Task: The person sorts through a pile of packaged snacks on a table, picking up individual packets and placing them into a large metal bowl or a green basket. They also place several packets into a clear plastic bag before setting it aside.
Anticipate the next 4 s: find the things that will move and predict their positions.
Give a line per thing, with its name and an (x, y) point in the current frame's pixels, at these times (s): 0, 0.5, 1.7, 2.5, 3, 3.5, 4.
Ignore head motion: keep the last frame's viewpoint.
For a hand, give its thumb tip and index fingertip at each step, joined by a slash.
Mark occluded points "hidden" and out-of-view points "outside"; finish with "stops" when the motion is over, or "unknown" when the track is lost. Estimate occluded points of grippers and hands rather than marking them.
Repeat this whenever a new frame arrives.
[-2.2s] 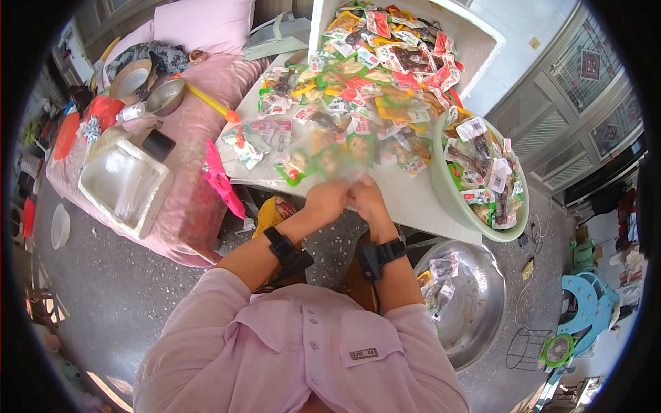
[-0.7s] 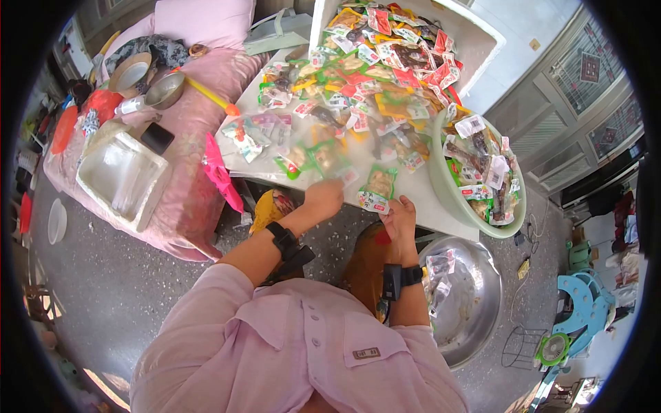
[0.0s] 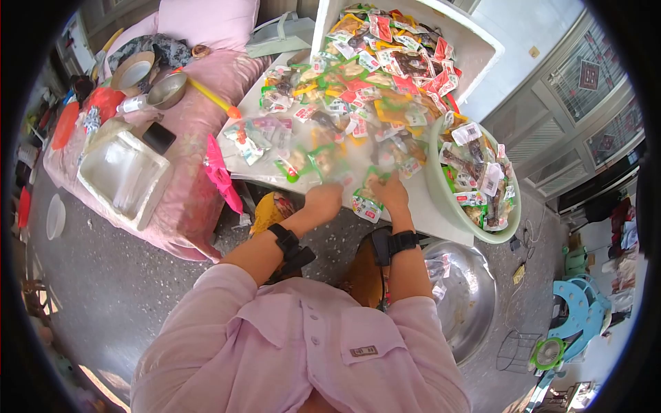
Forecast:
green snack packet: (371, 194) (370, 207) (350, 202) (334, 170) (324, 163) stops
left hand: (338, 196)/(337, 193) (341, 191)/(339, 189) (347, 192)/(345, 190) (353, 191)/(353, 187) (339, 195)/(341, 189) (337, 201)/(338, 194) (337, 202)/(341, 191)
right hand: (372, 184)/(393, 173) (374, 192)/(378, 186) (363, 206)/(362, 204) (350, 173)/(344, 165) (365, 185)/(364, 182) (394, 149)/(394, 146) (394, 115)/(395, 114)

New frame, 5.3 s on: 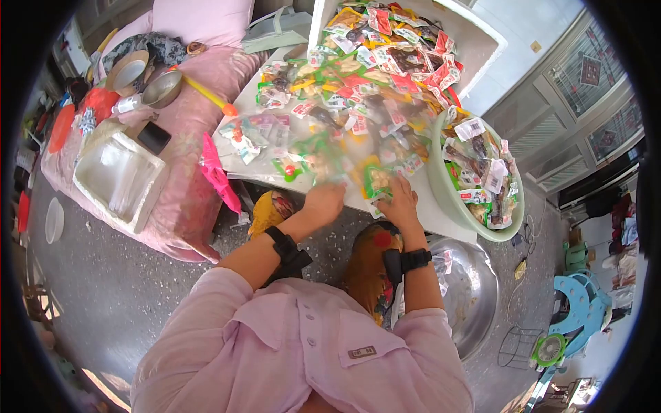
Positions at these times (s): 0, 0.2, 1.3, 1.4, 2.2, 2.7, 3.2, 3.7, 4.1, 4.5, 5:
clear plastic bag: (321, 160) (321, 160) (324, 161) (324, 161) (329, 167) (334, 170) (345, 136) (349, 177) (349, 228) (428, 266) (423, 314)
green snack packet: (378, 184) (376, 181) (342, 176) (338, 173) hidden hidden hidden hidden hidden hidden hidden
left hand: (339, 200)/(341, 191) (339, 198)/(342, 189) (345, 196)/(344, 193) (343, 197)/(343, 194) (341, 214)/(346, 196) (322, 214)/(329, 205) (313, 121)/(315, 119) (324, 155)/(326, 154) (345, 202)/(349, 201) (318, 222)/(320, 219) (301, 223)/(301, 223)
right hand: (384, 200)/(393, 177) (384, 189)/(388, 169) (351, 185)/(348, 170) (347, 191)/(345, 180) (351, 192)/(348, 191) (367, 185)/(369, 177) (389, 127)/(385, 126) (394, 170)/(394, 169) (374, 224)/(378, 219) (448, 271)/(450, 270) (448, 314)/(447, 316)

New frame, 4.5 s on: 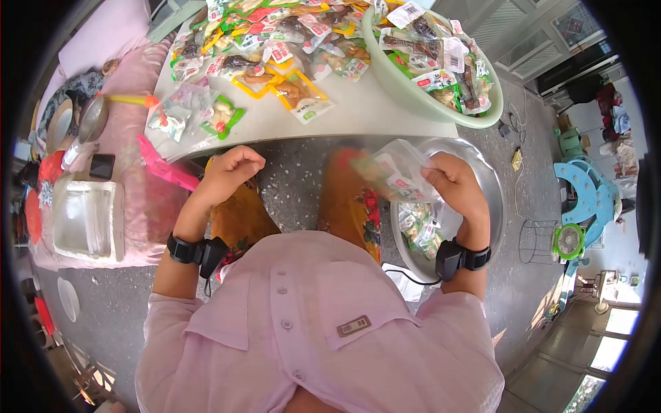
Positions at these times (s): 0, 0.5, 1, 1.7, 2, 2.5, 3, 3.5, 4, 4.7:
clear plastic bag: (398, 173) (420, 238) stops
clear plastic bag: hidden hidden hidden (82, 218) (83, 221) (74, 215) (183, 135) (236, 164) (238, 163) (241, 128)
left hand: (256, 167)/(258, 163) (247, 175)/(249, 176) (244, 174)/(246, 173) (86, 220)/(73, 220) (91, 231)/(87, 231) (85, 219)/(83, 230) (210, 164)/(204, 168) (260, 181)/(255, 177) (242, 166)/(240, 166) (268, 128)/(267, 128)
right hand: (426, 173)/(428, 172) (452, 221)/(452, 224) (470, 234)/(469, 234) (352, 157)/(352, 150) (350, 159)/(348, 152) (349, 159)/(347, 153) (277, 155)/(275, 150) (269, 155)/(264, 156) (272, 151)/(267, 155) (315, 108)/(326, 99)

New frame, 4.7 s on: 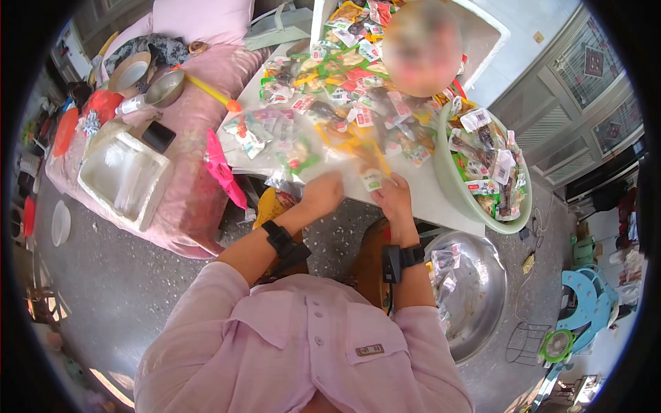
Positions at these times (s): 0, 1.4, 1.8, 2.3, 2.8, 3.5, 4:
yellow snack packet: (373, 167) (376, 194) (358, 180) (352, 180) (343, 171) (334, 168) (352, 180)
clear plastic bag: (315, 173) (314, 182) (339, 172) (341, 175) (336, 171) (330, 169) (352, 187)
left hand: (339, 184)/(337, 183) (348, 184)/(346, 183) (363, 192)/(363, 190) (362, 194)/(361, 191) (359, 198)/(358, 196) (363, 208)/(365, 200) (344, 183)/(348, 175)
right hand: (382, 181)/(390, 175) (393, 204)/(395, 192) (378, 191)/(380, 180) (375, 191)/(378, 182) (368, 191)/(376, 179) (372, 183)/(380, 177) (387, 186)/(397, 175)

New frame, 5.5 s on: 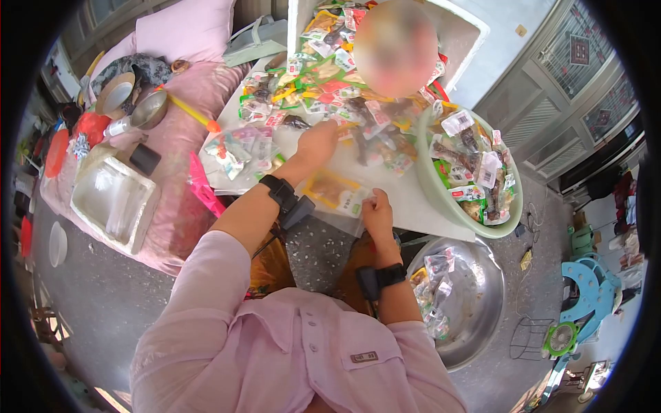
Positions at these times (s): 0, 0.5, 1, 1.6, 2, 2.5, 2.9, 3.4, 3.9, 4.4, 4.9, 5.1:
clear plastic bag: (334, 201) (344, 213) (332, 193) (334, 193) (331, 193) (333, 193) (330, 194) (325, 191) (326, 190) stops
yellow snack packet: (341, 132) (363, 177) (406, 217) (391, 222) (393, 222) (356, 209) (330, 194) (322, 193) (320, 193) (317, 191) stops
yellow snack packet: hidden hidden hidden hidden hidden hidden hidden (399, 155) (399, 155) (396, 148) (396, 154) (387, 174)
left hand: (332, 135)/(334, 129) (346, 169)/(351, 164) (363, 230)/(358, 212) (355, 212)/(352, 215) (356, 220)/(354, 220) (362, 224)/(362, 220) (357, 228)/(353, 227) (355, 218)/(351, 218) stops
right hand: (366, 201)/(374, 191) (380, 200)/(376, 191) (422, 235)/(424, 220) (406, 238)/(406, 223) (408, 229)/(409, 217) (375, 214)/(372, 202) (361, 214)/(354, 215) (385, 204)/(386, 200) (382, 167)/(381, 165) (389, 153)/(402, 141) (381, 162)/(390, 153) (370, 183)/(380, 168)

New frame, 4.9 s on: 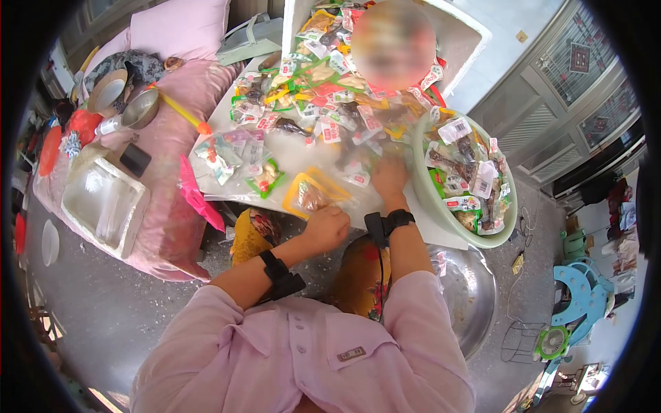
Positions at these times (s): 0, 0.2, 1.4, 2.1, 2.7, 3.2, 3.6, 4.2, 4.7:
clear plastic bag: (317, 192) (315, 193) (311, 194) (313, 201) (313, 204) (306, 202) (306, 198) (305, 201) (300, 199)
yellow snack packet: (309, 195) (307, 196) (302, 196) (303, 202) (303, 203) (295, 200) (292, 199) (291, 198) (286, 197)
yellow snack packet: (390, 160) (381, 181) (371, 196) (375, 233) (362, 235) (345, 227) (325, 199) (316, 201) (311, 196)
left hand: (345, 226)/(344, 225) (345, 227)/(343, 225) (342, 228)/(341, 224) (342, 223)/(339, 222) (345, 241)/(346, 236) (339, 244)/(339, 239) (337, 244)/(337, 238) (335, 244)/(334, 240) (330, 247)/(331, 242)
right hand: (375, 168)/(384, 159) (363, 191)/(374, 175) (386, 199)/(391, 193) (396, 238)/(384, 227) (377, 235)/(370, 225) (351, 239)/(348, 231) (343, 224)/(342, 216) (332, 212)/(327, 203) (326, 211)/(322, 207)

